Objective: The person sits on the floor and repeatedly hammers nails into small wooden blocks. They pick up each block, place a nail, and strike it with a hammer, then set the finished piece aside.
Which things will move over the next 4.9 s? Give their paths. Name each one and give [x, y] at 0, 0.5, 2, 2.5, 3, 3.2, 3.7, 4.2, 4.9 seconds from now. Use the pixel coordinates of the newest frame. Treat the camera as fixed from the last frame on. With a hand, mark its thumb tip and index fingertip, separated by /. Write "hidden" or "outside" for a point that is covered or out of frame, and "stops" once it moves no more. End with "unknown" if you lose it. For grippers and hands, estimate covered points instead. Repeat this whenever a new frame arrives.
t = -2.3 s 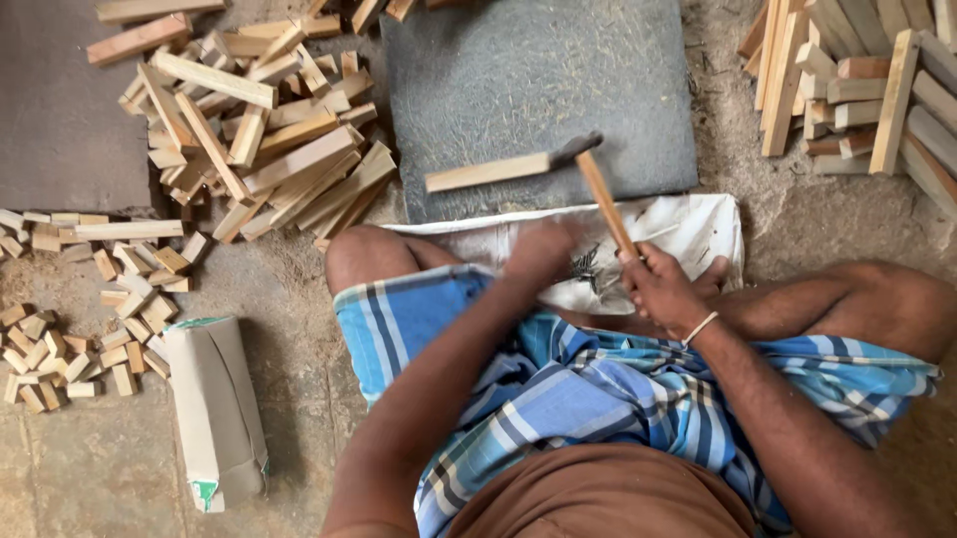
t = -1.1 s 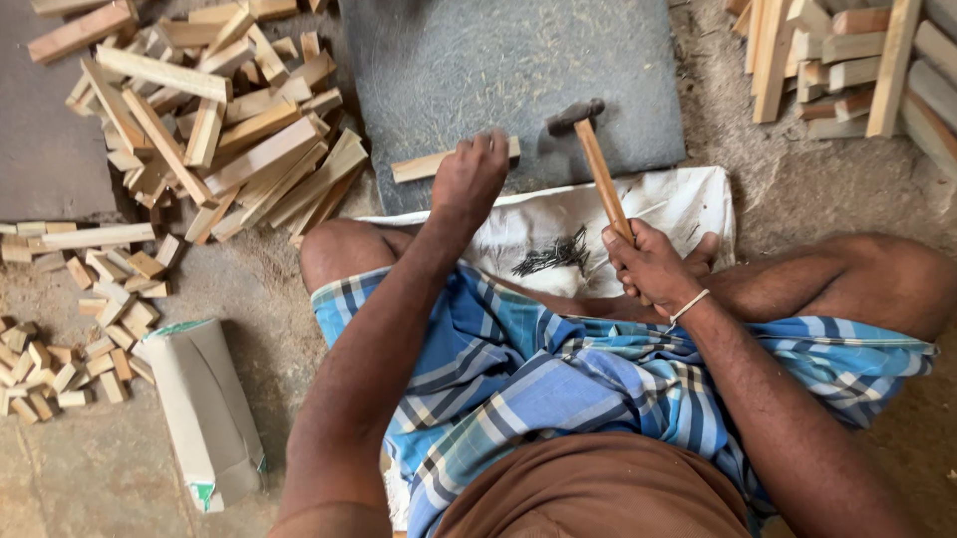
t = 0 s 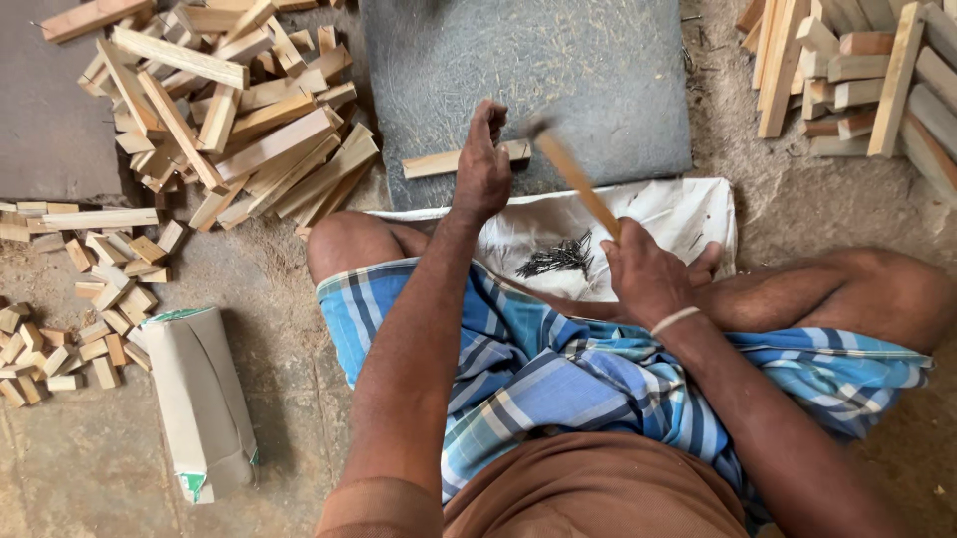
wooden-handled hammer: [580, 185] [642, 243] [642, 243] [642, 243] [642, 243] [634, 215] [618, 192] [629, 199] [629, 196]
pale whitish wooden block: [464, 158] hidden hidden outside stops
pale yellow wooden block: hidden hidden outside [602, 96] [477, 141] [483, 137] [497, 128] [470, 145] [470, 145]
tan and pink wooden block: hidden hidden hidden [602, 114] [481, 112] [482, 99] [463, 50] stops
orange-striped wooden block: hidden hidden hidden [644, 97] [497, 66] stops
grey-white wooden block: hidden hidden outside [652, 107] [438, 41] stops
left hand: [502, 149]/[493, 102] [306, 155]/[299, 111] [326, 256]/[308, 233] [391, 265]/[368, 229] [480, 200]/[473, 162] [486, 149]/[485, 118] [487, 128]/[484, 125] [594, 248]/[604, 230] [526, 276]/[526, 268]
right hand: [609, 243]/[626, 228] [769, 203]/[790, 178] [949, 104]/outside [660, 135]/[646, 107] [575, 192]/[581, 140] [639, 271]/[665, 229] [613, 236]/[618, 205] [640, 244]/[634, 228] [597, 286]/[591, 278]

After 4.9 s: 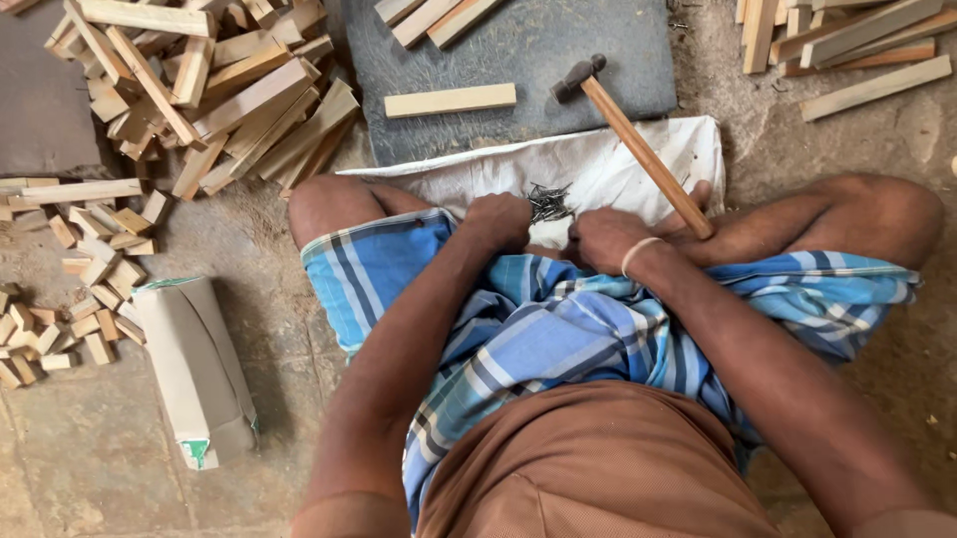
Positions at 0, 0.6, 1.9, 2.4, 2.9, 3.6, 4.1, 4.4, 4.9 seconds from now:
left hand: [514, 236]/[514, 228] [530, 222]/[535, 216] [589, 172]/[604, 151] [589, 182]/[604, 162] [586, 178]/[599, 158] [587, 201]/[606, 184] [589, 202]/[602, 190] [580, 201]/[596, 190] [600, 201]/[602, 197]
right hand: [584, 238]/[578, 232] [587, 220]/[565, 208] unknown

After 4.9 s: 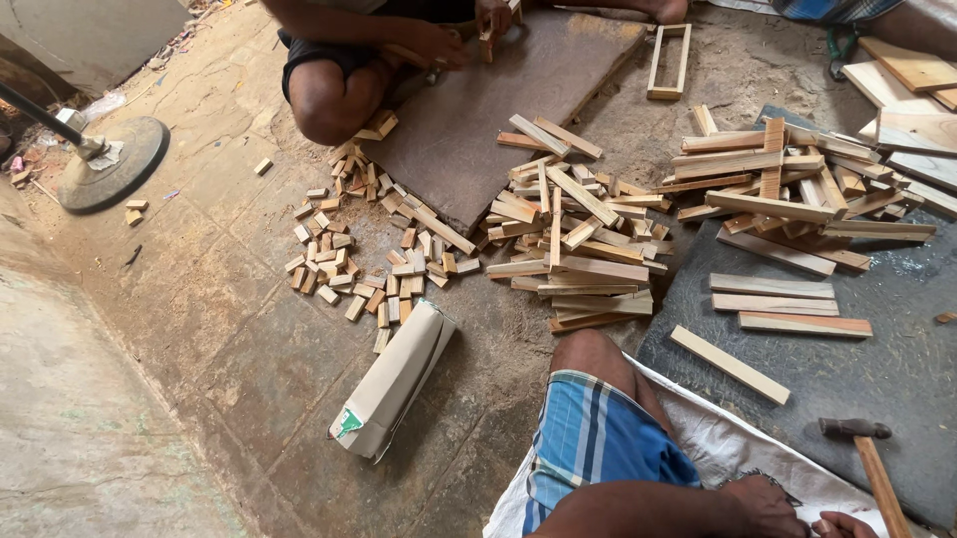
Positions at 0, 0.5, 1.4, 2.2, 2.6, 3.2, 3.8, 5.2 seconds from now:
wooden-handled hammer: [881, 486] [881, 486] [881, 486] [881, 486] [881, 486] [881, 486] [881, 486] [921, 470]
pale yellow wooden block: [730, 365] [730, 365] [730, 365] [730, 365] [730, 365] [730, 365] [730, 365] [701, 369]
left hand: outside outside/[798, 532] [769, 534]/[801, 536] [733, 529]/[746, 530] [732, 515]/[754, 512] [735, 491]/[748, 487] [774, 507]/[807, 499] [758, 410]/[767, 378]
right hand: [800, 482]/[808, 479] [823, 487]/[825, 488] [823, 527]/[822, 528] [802, 533]/[804, 527] outside/[786, 536] outside [793, 519]/[803, 499] outside

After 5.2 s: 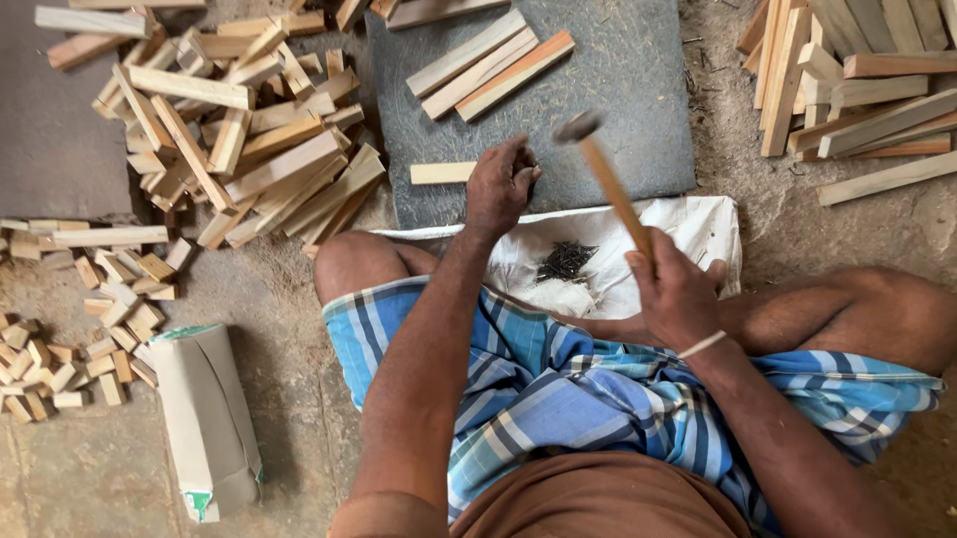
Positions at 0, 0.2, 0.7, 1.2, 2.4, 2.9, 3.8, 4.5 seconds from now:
wooden-handled hammer: [615, 194] [697, 211] [632, 206] [591, 190] [606, 203] [602, 213] [605, 199] [641, 213]
pale yellow wooden block: [471, 172] [473, 170] [476, 125] [473, 169] [473, 169] [458, 185] [460, 184] [296, 114]
left hand: [536, 174]/[524, 139] [533, 179]/[520, 132] [482, 117]/[454, 95] [576, 251]/[582, 239] [573, 253]/[570, 223] [522, 168]/[513, 139] [518, 184]/[503, 139] [292, 114]/[271, 78]
right hand: [629, 253]/[642, 239] [640, 252]/[647, 246] [628, 251]/[634, 265] [608, 239]/[612, 254] [611, 236]/[596, 241] [613, 262]/[612, 271] [628, 246]/[643, 233] [651, 262]/[649, 277]

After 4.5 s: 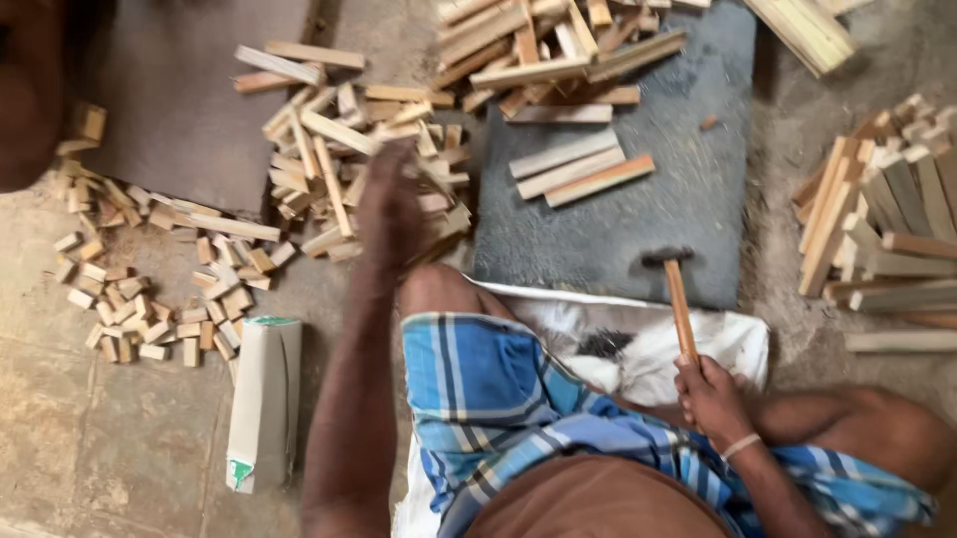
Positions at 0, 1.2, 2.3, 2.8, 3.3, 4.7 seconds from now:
wooden-handled hammer: [682, 314] [676, 309] [653, 307] [653, 304] [654, 293] [640, 280]
pale yellow wooden block: [426, 179] [312, 127] stops
tan and pink wooden block: [570, 172] [565, 250] [537, 249] [532, 254] [531, 255] [544, 230]
left hand: [420, 177]/[415, 149] [524, 251]/[528, 235] [592, 300]/[588, 282] [593, 254]/[592, 229] [590, 258]/[586, 229] [626, 330]/[633, 320]
right hand: [682, 360]/[678, 372] [673, 356]/[672, 374] [648, 355]/[652, 369] [656, 349]/[659, 361] [664, 349]/[678, 342] [641, 309]/[644, 322]

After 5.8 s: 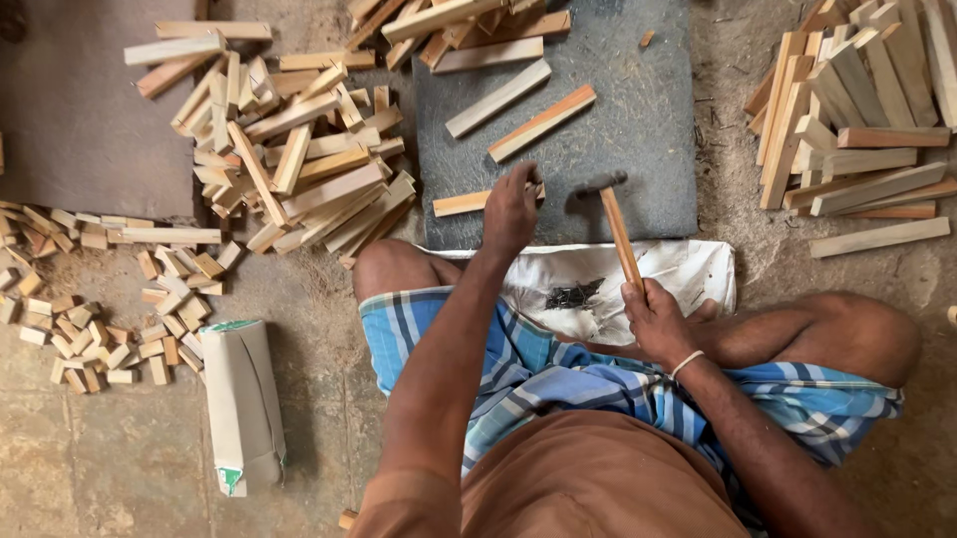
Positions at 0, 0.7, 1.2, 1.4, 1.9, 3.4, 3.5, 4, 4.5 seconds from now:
wooden-handled hammer: [621, 239] [632, 224] [626, 212] [644, 241] [636, 248] [622, 247] [621, 246] [620, 246] [600, 239]
tan and pink wooden block: [486, 199] [487, 204] [485, 202] [415, 190] [206, 99] stops
orange-striped wooden block: [541, 123] [541, 123] [541, 123] [541, 123] [552, 121] [496, 207] [496, 207] [490, 211] [489, 213]
left hand: [537, 187]/[535, 168] [533, 197]/[528, 160] [532, 204]/[546, 175] [466, 192]/[485, 166] [522, 158]/[517, 140] [562, 265]/[575, 254] [544, 230]/[554, 212] [542, 199]/[540, 179] [543, 201]/[540, 181]
right hand: [622, 286]/[627, 302] [638, 285]/[651, 269] [635, 278]/[641, 268] [648, 293]/[647, 293] [638, 295]/[635, 303] [618, 293]/[617, 299] [619, 294]/[615, 300] [616, 295]/[620, 299] [623, 294]/[642, 286]

